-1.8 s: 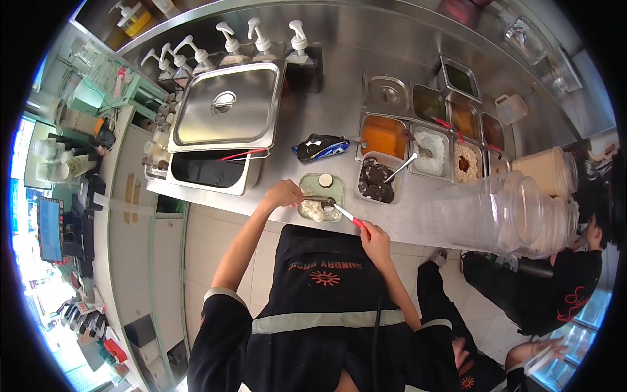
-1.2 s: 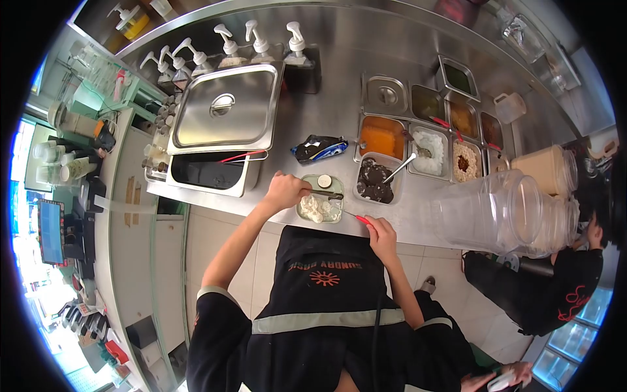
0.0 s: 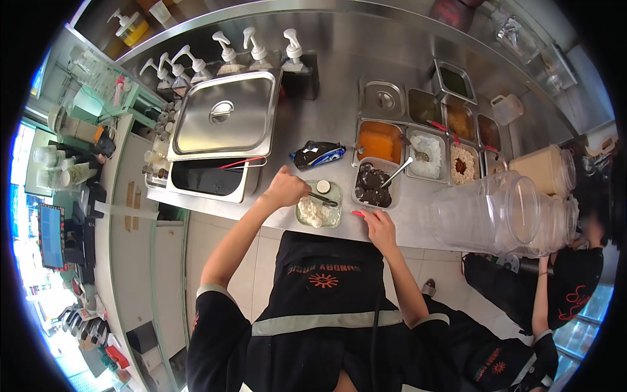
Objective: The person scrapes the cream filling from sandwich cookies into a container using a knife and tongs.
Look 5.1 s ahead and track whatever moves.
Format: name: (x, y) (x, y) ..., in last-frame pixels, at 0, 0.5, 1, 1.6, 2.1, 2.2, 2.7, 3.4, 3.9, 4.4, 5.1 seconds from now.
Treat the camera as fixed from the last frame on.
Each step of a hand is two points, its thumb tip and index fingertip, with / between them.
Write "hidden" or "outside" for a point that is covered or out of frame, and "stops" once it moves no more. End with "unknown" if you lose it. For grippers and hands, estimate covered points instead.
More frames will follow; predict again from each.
metal tongs: (319, 197) (339, 173) (308, 195) (309, 194) (308, 206) (307, 210) (310, 214) (312, 214) (321, 212) (318, 213) (312, 218)
red-handled knife: (354, 213) (365, 222) (347, 201) (345, 204) (337, 214) (337, 215) (343, 210) (338, 212) (350, 215) (342, 216) (339, 218)
cookie half with cream: (323, 186) (323, 186) (323, 186) (325, 186) (325, 196) (323, 199) (326, 202) (330, 199) (331, 199) (331, 201) (324, 205)
left hand: (303, 195)/(305, 194) (329, 181)/(327, 175) (296, 204)/(296, 206) (296, 203)/(298, 202) (298, 216)/(300, 218) (298, 219)/(300, 221) (300, 223)/(303, 226) (302, 225)/(304, 227) (314, 222)/(314, 225) (310, 222)/(312, 224) (304, 229)/(306, 229)
right hand: (368, 220)/(363, 212) (377, 232)/(372, 222) (354, 213)/(355, 204) (352, 215)/(354, 208) (345, 230)/(340, 214) (346, 228)/(341, 214) (349, 229)/(344, 215) (348, 227)/(342, 213) (356, 227)/(355, 215) (354, 230)/(348, 216) (352, 229)/(346, 216)

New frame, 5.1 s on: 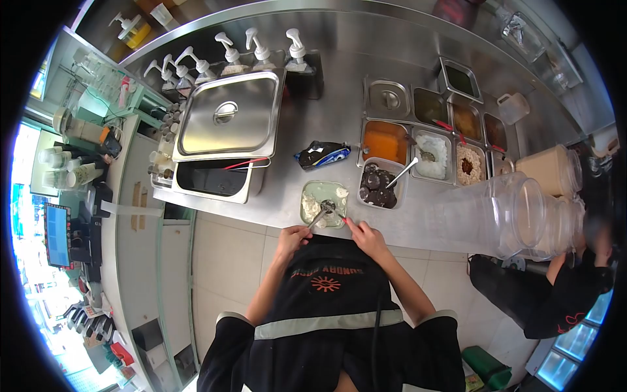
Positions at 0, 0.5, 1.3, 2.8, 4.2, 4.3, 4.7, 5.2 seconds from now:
metal tongs: (316, 219) (317, 214) (298, 169) (321, 198) stops
red-handled knife: (344, 219) (355, 217) (362, 223) (360, 217) (352, 221) (358, 224) (361, 219) (355, 213)
left hand: (308, 229)/(310, 230) (308, 225)/(311, 227) (296, 179)/(295, 183) (308, 206)/(306, 201) (305, 195)/(305, 195) stops
right hand: (357, 230)/(351, 217) (363, 225)/(362, 215) (368, 231)/(367, 224) (364, 230)/(364, 218) (367, 231)/(359, 222) (373, 233)/(364, 224) (371, 228)/(369, 219) (365, 222)/(363, 212)

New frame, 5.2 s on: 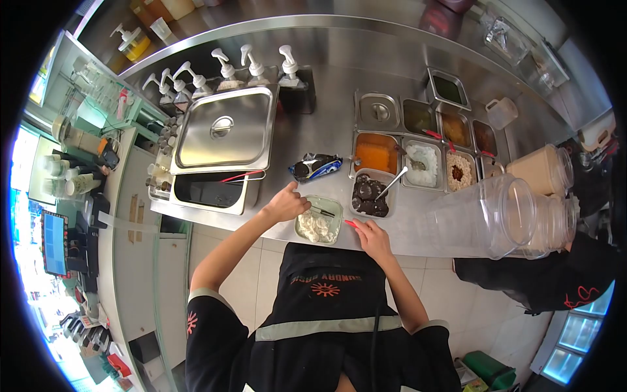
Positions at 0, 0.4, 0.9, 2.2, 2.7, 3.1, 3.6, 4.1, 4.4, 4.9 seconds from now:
metal tongs: (318, 210) (319, 211) (313, 198) (330, 197) (313, 213) (315, 212) (318, 213) (333, 191) (342, 183) (313, 207)
red-handled knife: (348, 222) (348, 222) (347, 220) (355, 234) (348, 226) (346, 228) (345, 225) (353, 229) (358, 232) (356, 223)
dark cookie half: hidden hidden (332, 209) (342, 203) (323, 219) (323, 220) (326, 220) (352, 199) hidden hidden
left hand: (301, 206)/(302, 206) (301, 206)/(301, 206) (302, 203)/(303, 191) (316, 197)/(315, 198) (299, 210)/(298, 210) (301, 210)/(300, 209) (305, 210)/(304, 208) (319, 193)/(321, 187) (329, 194)/(326, 189) (300, 213)/(300, 214)
right hand: (358, 230)/(355, 221) (357, 230)/(354, 221) (355, 229)/(352, 219) (362, 242)/(361, 233) (359, 232)/(354, 224) (357, 231)/(352, 224) (355, 231)/(350, 224) (364, 237)/(359, 228) (370, 241)/(366, 232) (363, 233)/(364, 225)

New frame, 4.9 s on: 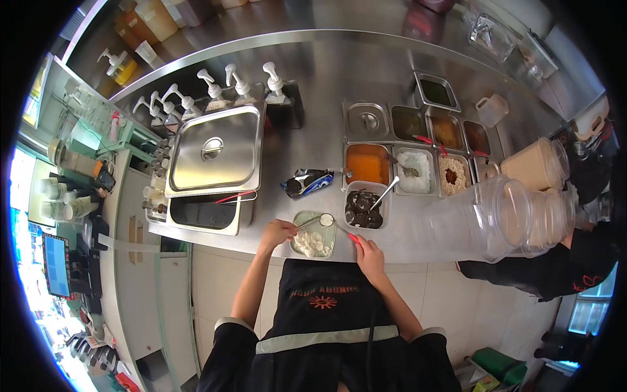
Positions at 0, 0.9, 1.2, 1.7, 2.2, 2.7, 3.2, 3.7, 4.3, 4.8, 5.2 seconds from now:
metal tongs: (308, 222) (316, 224) (321, 227) (320, 226) (319, 226) (321, 227) (321, 227) (316, 224) (325, 204) (324, 176) (285, 194)
sandwich cookie with cream: (326, 220) (324, 230) (325, 232) (325, 233) (323, 232) (321, 231) (321, 230) (319, 230) (339, 211) hidden hidden
left hand: (294, 229)/(295, 230) (300, 220)/(298, 221) (307, 221)/(305, 223) (308, 219)/(306, 221) (309, 217)/(305, 220) (316, 217)/(310, 221) (316, 216)/(310, 220) (308, 215)/(304, 217) (304, 200)/(306, 199) (314, 192)/(312, 183) (281, 205)/(277, 205)
right hand: (358, 245)/(359, 237) (360, 242)/(356, 235) (358, 242)/(353, 235) (359, 242)/(352, 235) (359, 241)/(352, 234) (360, 241)/(353, 234) (356, 242)/(350, 234) (349, 243)/(345, 235) (354, 254)/(352, 246) (358, 251)/(357, 243) (357, 249)/(357, 241)

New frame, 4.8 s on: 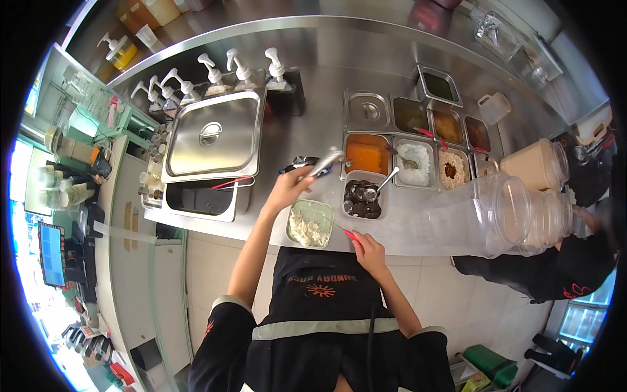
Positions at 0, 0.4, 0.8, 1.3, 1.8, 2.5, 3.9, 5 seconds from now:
metal tongs: (323, 164) (283, 181) (294, 177) (297, 181) (302, 202) (306, 213) (304, 211) (303, 205)
sandwich cookie with cream: hidden hidden hidden (309, 168) (319, 198) (318, 218) (315, 217) (319, 207)
left hand: (313, 180)/(311, 170) (279, 192)/(274, 192) (286, 183)/(287, 187) (293, 181)/(295, 183) (288, 207)/(289, 203) (290, 213)/(290, 210) (285, 211)/(290, 207) (293, 213)/(293, 212)
right hand: (355, 241)/(355, 232) (354, 238)/(354, 231) (351, 239)/(351, 230) (350, 239)/(349, 230) (348, 238)/(348, 229) (353, 235)/(349, 226) (349, 232)/(344, 223) (351, 236)/(353, 227)

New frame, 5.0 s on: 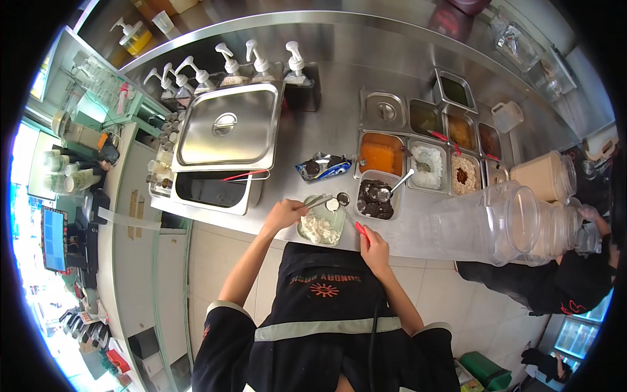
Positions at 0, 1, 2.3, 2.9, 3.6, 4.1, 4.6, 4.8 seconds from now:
metal tongs: (316, 202) (314, 211) (334, 207) (326, 188) (315, 207) (314, 205) (331, 214) (332, 214)
sandwich cookie with cream: (332, 205) (332, 205) (332, 205) (332, 205) (332, 206) (331, 205) (334, 218) (334, 219)
dark cookie half: (343, 199) (330, 212) (350, 201) hidden hidden hidden hidden hidden
left hand: (306, 209)/(305, 208) (298, 217)/(300, 219) (319, 217)/(322, 217) (320, 206)/(321, 207) (302, 214)/(303, 215) (301, 210)/(300, 209) (314, 208)/(310, 208) (314, 206)/(311, 207)

